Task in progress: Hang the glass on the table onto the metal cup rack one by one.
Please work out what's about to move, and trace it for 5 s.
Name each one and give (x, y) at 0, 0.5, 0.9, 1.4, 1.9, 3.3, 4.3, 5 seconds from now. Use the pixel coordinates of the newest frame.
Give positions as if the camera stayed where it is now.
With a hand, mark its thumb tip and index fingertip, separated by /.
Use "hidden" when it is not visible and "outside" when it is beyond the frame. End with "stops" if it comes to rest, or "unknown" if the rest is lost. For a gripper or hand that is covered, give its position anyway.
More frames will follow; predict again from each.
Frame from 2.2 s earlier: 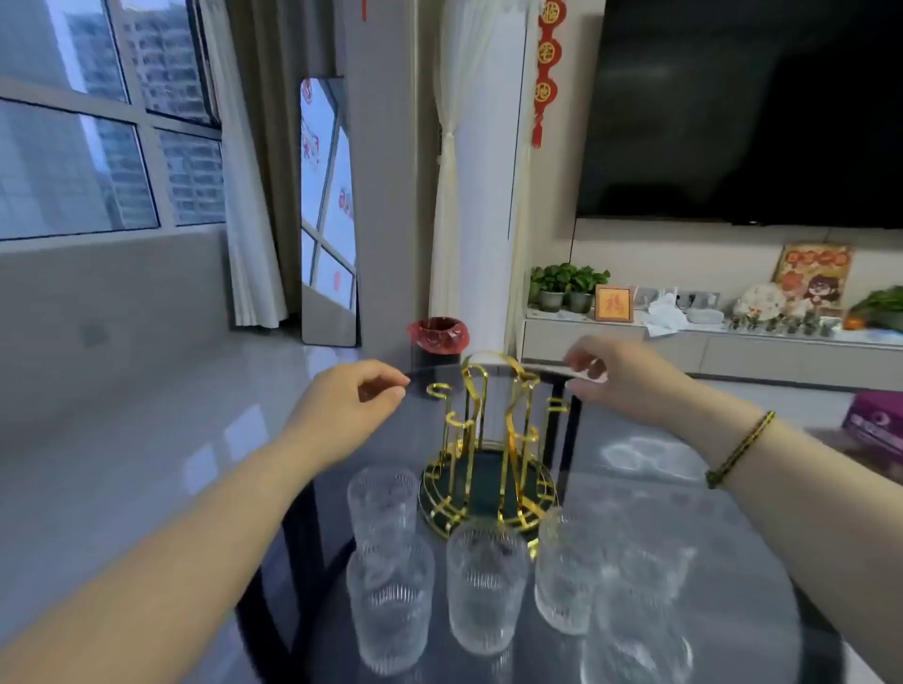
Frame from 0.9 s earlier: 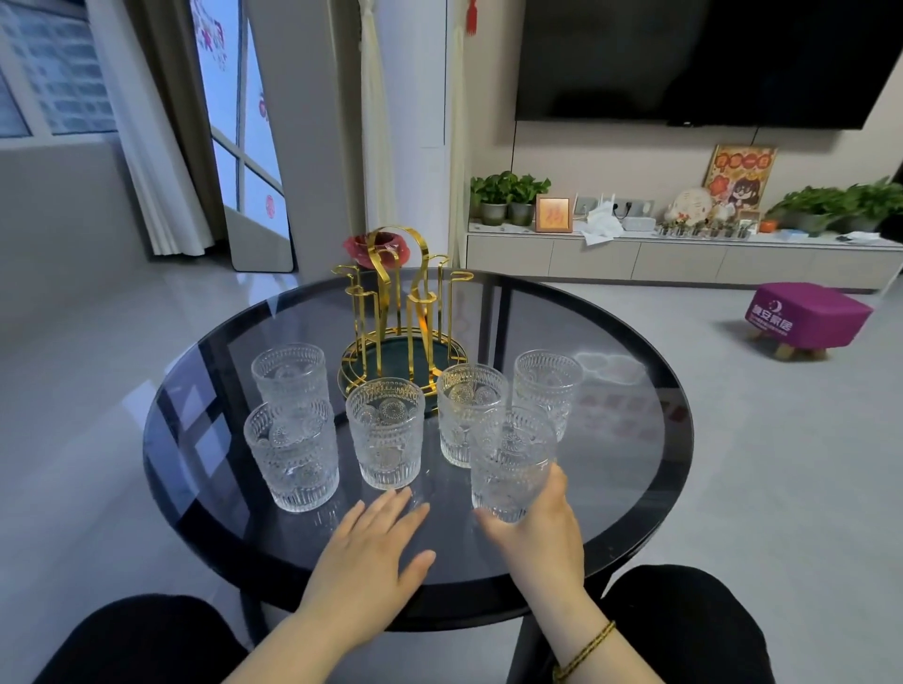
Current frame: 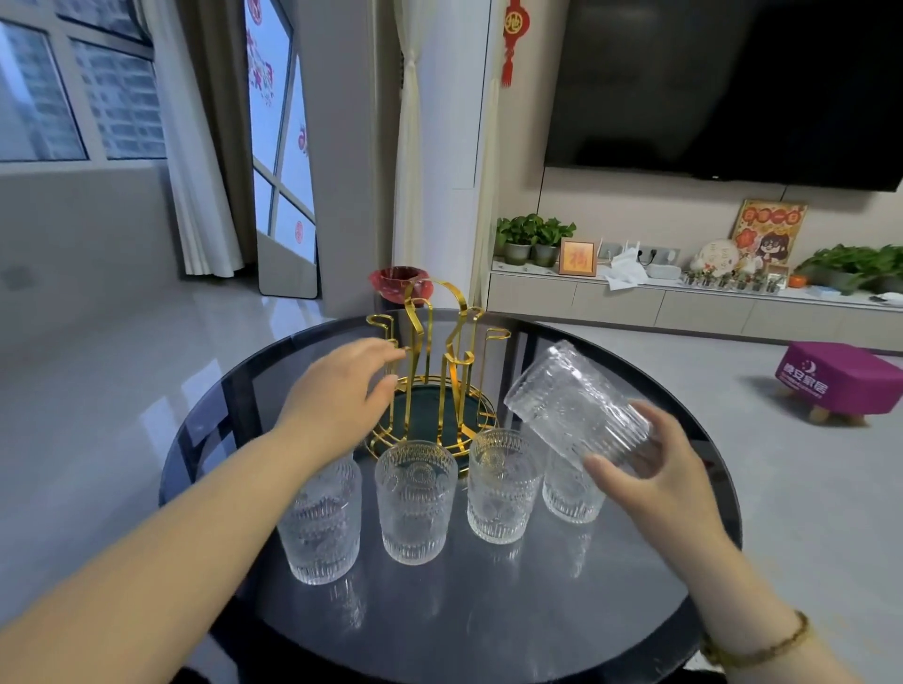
clear ribbed drinking glass: (578, 409) (487, 343) (461, 371) (457, 389) stops
clear ribbed drinking glass: (574, 487) (574, 487) (574, 487) (574, 487) (574, 487) (579, 462) (590, 338) (504, 313)
left hand: (392, 366)/(405, 338) (380, 374)/(405, 323) (373, 378)/(404, 324) (373, 385)/(406, 325) (375, 386)/(406, 323) (505, 600)/(514, 548) (411, 373)/(416, 335) (402, 367)/(410, 322)
right hand: (570, 462)/(608, 398) (487, 346)/(491, 278) (449, 364)/(449, 315) (444, 376)/(445, 334) (435, 373)/(450, 326) (543, 491)/(620, 450) (584, 362)/(622, 323) (498, 317)/(504, 259)

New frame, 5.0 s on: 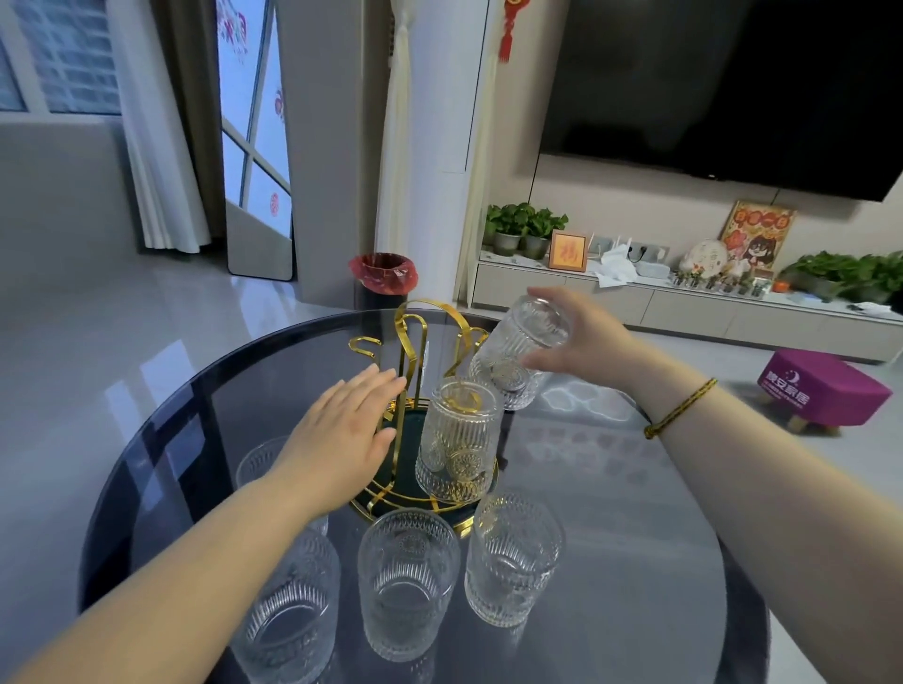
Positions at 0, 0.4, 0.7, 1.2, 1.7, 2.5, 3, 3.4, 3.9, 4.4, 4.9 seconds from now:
clear ribbed drinking glass: (519, 351) (504, 390) (500, 398) stops
clear ribbed drinking glass: (511, 558) (511, 558) (511, 558) (511, 558) (511, 558) (511, 558) (508, 543) (507, 551) (600, 492) (572, 323) (495, 293)
left hand: (394, 415)/(405, 358) (393, 414)/(404, 359) (397, 411)/(406, 356) (401, 416)/(405, 357) (405, 427)/(405, 363) outside/(500, 665) outside/(494, 656) outside/(500, 659) (461, 575)/(473, 544) (415, 420)/(410, 359) (417, 407)/(414, 354)
right hand: (514, 358)/(522, 284) (493, 391)/(486, 331) (486, 395)/(479, 341) (485, 396)/(484, 335) (514, 403)/(530, 333) (502, 640)/(571, 547) (468, 597)/(530, 537) (487, 605)/(522, 550) (589, 545)/(633, 482) (580, 339)/(617, 285) (488, 287)/(520, 237)

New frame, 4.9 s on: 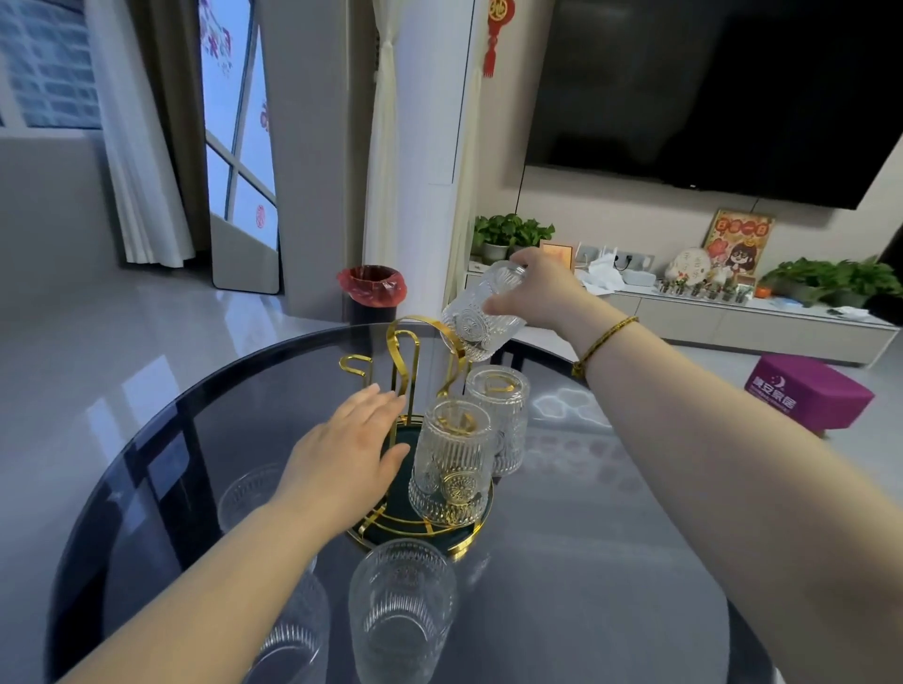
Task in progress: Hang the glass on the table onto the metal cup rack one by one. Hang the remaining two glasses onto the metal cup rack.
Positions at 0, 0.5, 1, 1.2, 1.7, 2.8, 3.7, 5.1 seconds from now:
clear ribbed drinking glass: (487, 310) (455, 362) (459, 370) stops
clear ribbed drinking glass: (402, 612) (402, 612) (402, 612) (402, 612) (402, 612) (398, 605) (485, 608) (460, 284)
left hand: (410, 430)/(406, 375) (402, 435)/(406, 371) (399, 430)/(409, 369) (399, 430)/(409, 370) (407, 434)/(404, 377) outside outside (390, 438)/(400, 392)
right hand: (480, 304)/(511, 252) (443, 354)/(474, 313) (444, 360)/(462, 330) (443, 358)/(461, 330) (511, 360)/(532, 334) outside/(435, 559) outside/(503, 608) (455, 280)/(492, 230)

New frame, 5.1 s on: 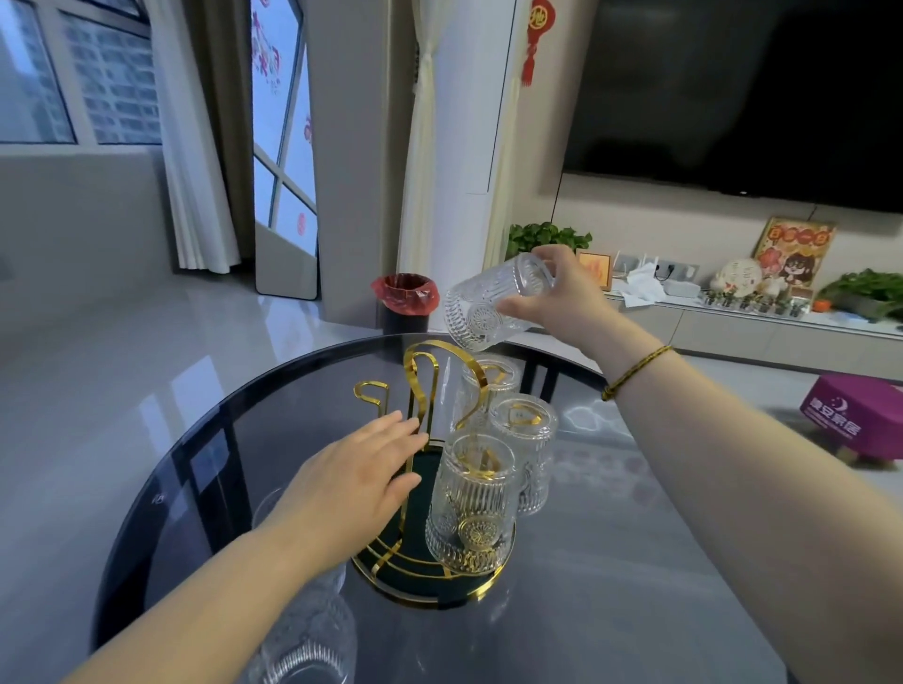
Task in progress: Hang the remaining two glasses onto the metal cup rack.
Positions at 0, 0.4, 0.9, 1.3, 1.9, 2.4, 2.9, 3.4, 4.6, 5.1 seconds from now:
clear ribbed drinking glass: (497, 302) (433, 335) (425, 383) (424, 384) (431, 381) stops
clear ribbed drinking glass: (308, 645) (308, 645) (308, 645) (308, 645) (308, 645) (308, 645) (308, 645) (308, 645) (438, 583) (448, 428)
left hand: (423, 460)/(434, 411) (421, 457)/(435, 407) (420, 451)/(436, 406) (421, 447)/(438, 403) (433, 445)/(450, 403) (437, 454)/(447, 397) (272, 563)/(285, 492) outside/(243, 624) outside/(255, 626) (257, 660)/(242, 589)
right hand: (492, 299)/(531, 247) (427, 333)/(448, 277) (409, 386)/(413, 330) (411, 386)/(410, 337) (422, 385)/(417, 339) (474, 362)/(469, 330) (524, 503)/(521, 458) outside/(377, 605) outside/(460, 554) (436, 463)/(487, 343)

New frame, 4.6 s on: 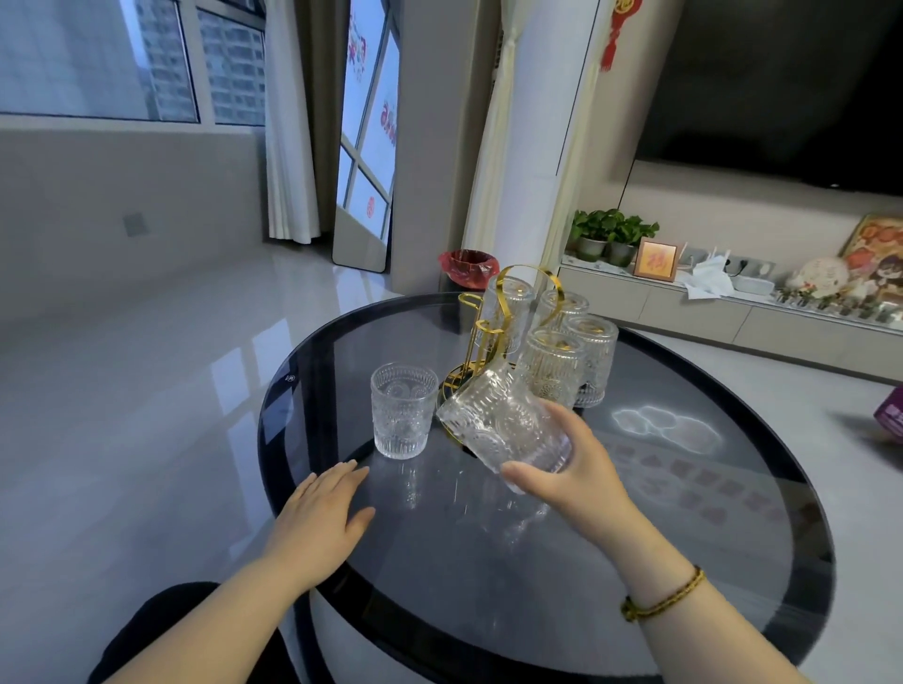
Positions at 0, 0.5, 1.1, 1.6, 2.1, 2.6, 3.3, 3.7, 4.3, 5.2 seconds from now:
clear ribbed drinking glass: (504, 424) (524, 307) (485, 340) (479, 358) stops
clear ribbed drinking glass: (404, 410) (404, 410) (404, 410) (404, 410) (404, 410) (404, 410) (401, 408) (390, 403) (408, 270) (470, 265)
left hand: (374, 492)/(368, 449) (370, 469)/(358, 428) (371, 460)/(361, 426) (372, 461)/(364, 426) (371, 461)/(363, 427) (389, 452)/(366, 407) (409, 450)/(392, 407) (397, 448)/(368, 398) (401, 298)/(377, 255) (482, 266)/(488, 220)
right hand: (496, 465)/(524, 394) (518, 312)/(558, 243) (465, 334)/(484, 278) (463, 348)/(474, 297) (458, 346)/(469, 302) (415, 444)/(419, 426) (424, 453)/(423, 405) (405, 444)/(405, 396) (507, 305)/(519, 262) (551, 280)/(529, 260)

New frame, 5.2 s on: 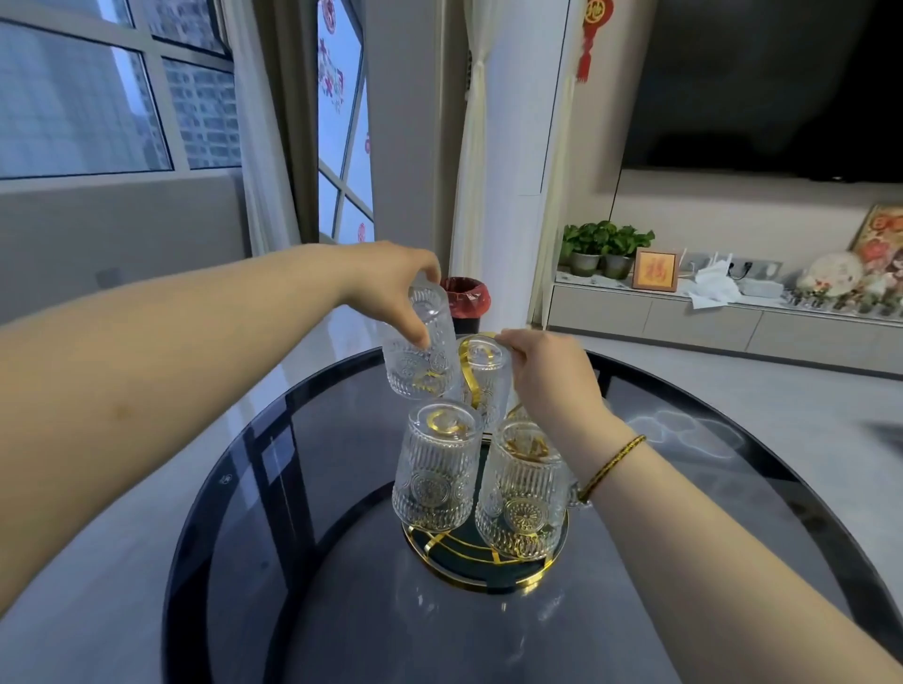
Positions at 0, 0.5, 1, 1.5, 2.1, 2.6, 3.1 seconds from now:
clear ribbed drinking glass: (419, 340) (422, 387) (419, 400) (423, 394) stops
left hand: (432, 344)/(439, 280) (425, 398)/(455, 345) (418, 409)/(454, 361) (465, 409)/(472, 346) (478, 471)/(437, 361) (472, 471)/(435, 369) (431, 485)/(397, 409)
right hand: (522, 354)/(495, 328) (517, 344)/(494, 330) (516, 343)/(496, 329) (522, 352)/(495, 329) (525, 357)/(497, 326) (524, 355)/(495, 324) (561, 390)/(538, 354)

